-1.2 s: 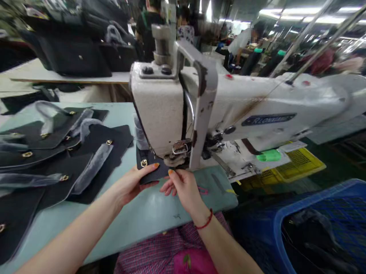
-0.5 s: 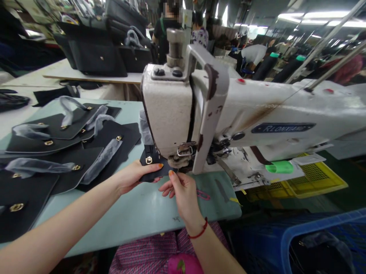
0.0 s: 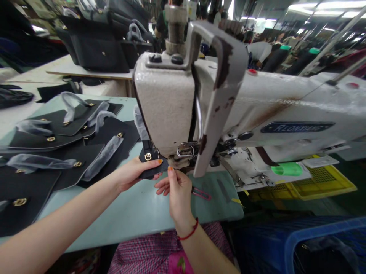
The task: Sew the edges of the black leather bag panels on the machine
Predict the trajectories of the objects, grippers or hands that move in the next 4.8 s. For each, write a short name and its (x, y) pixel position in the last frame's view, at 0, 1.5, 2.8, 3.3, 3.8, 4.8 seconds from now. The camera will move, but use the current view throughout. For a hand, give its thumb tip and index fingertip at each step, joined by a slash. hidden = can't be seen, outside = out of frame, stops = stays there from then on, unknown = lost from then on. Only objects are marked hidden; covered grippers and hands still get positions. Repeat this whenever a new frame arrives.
black leather panel with wrapped handle: (152, 154) (128, 182) (136, 185) (136, 185) (138, 184) (133, 185)
pink thread snips: (200, 193) (200, 193) (163, 164) (208, 198) (208, 192) (208, 192)
left hand: (163, 165)/(161, 165) (175, 184)/(175, 179) (148, 138)/(146, 140) unknown
right hand: (172, 167)/(160, 183) (193, 180)/(189, 186) (167, 169)/(170, 172) (203, 199)/(200, 193) (178, 180)/(184, 192) (175, 174)/(183, 188)

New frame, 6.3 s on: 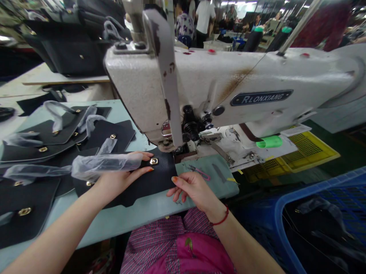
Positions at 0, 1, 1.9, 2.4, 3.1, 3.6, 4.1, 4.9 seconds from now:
black leather panel with wrapped handle: (126, 179) (127, 177) (141, 164) (135, 166) (134, 167) (135, 164) (133, 164) (141, 189)
left hand: (149, 169)/(149, 160) (149, 166)/(149, 154) (146, 156)/(134, 166) (166, 161)/(166, 173) (167, 160)/(165, 172) (167, 156)/(163, 170) (166, 154)/(164, 164) (167, 158)/(174, 169)
right hand: (172, 177)/(172, 191) (172, 171)/(177, 187) (168, 156)/(170, 171) (169, 157)/(172, 172) (172, 159)/(174, 168) (179, 177)/(177, 184) (177, 184)/(175, 191) (183, 175)/(179, 175)

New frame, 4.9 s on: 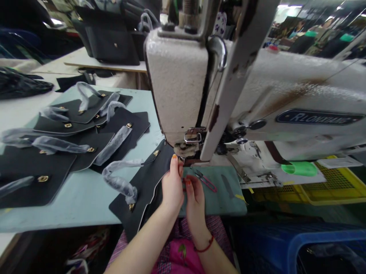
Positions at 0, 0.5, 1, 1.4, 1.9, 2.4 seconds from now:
black leather panel with wrapped handle: (146, 186) (147, 184) (167, 204) (177, 201) (171, 207) (170, 209)
right hand: (189, 181)/(185, 180) (171, 160)/(169, 175) (177, 164)/(181, 179) (181, 180)/(189, 190) (177, 201)/(176, 199) (179, 202)/(175, 208)

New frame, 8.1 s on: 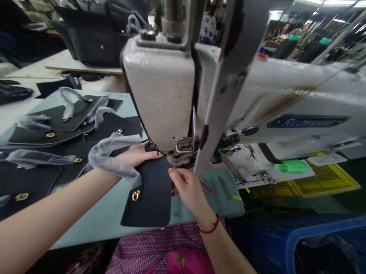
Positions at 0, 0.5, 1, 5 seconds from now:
black leather panel with wrapped handle: (152, 175) (161, 176) (162, 178) (160, 164)
right hand: (170, 170)/(173, 185) (173, 170)/(180, 185) (173, 174)/(178, 188) (177, 176)/(173, 184)

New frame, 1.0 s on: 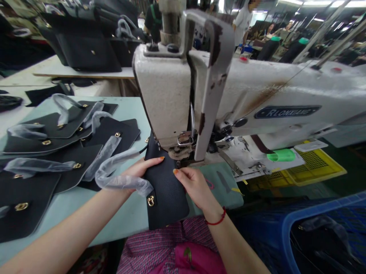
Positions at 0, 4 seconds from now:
black leather panel with wrapped handle: (164, 175) (161, 162)
left hand: (164, 161)/(167, 164) (169, 134)/(166, 131)

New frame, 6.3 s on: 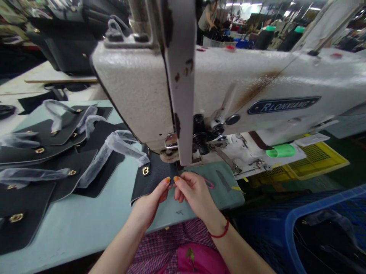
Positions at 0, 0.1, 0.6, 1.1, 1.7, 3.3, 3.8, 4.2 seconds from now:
black leather panel with wrapped handle: (150, 161) (149, 161) (145, 157) (144, 157) (135, 156) (122, 191) (127, 192) (134, 192)
left hand: (167, 179)/(169, 189) (168, 176)/(168, 188) (165, 164)/(161, 176) (165, 160)/(159, 172) (165, 163)/(168, 175) (160, 193)/(157, 161) (162, 188)/(156, 162) unknown
right hand: (175, 177)/(176, 191) (174, 174)/(175, 187) (175, 174)/(170, 183) (173, 190)/(170, 198) (173, 190)/(173, 201) (171, 170)/(179, 185) (175, 170)/(184, 183) (175, 175)/(185, 189)

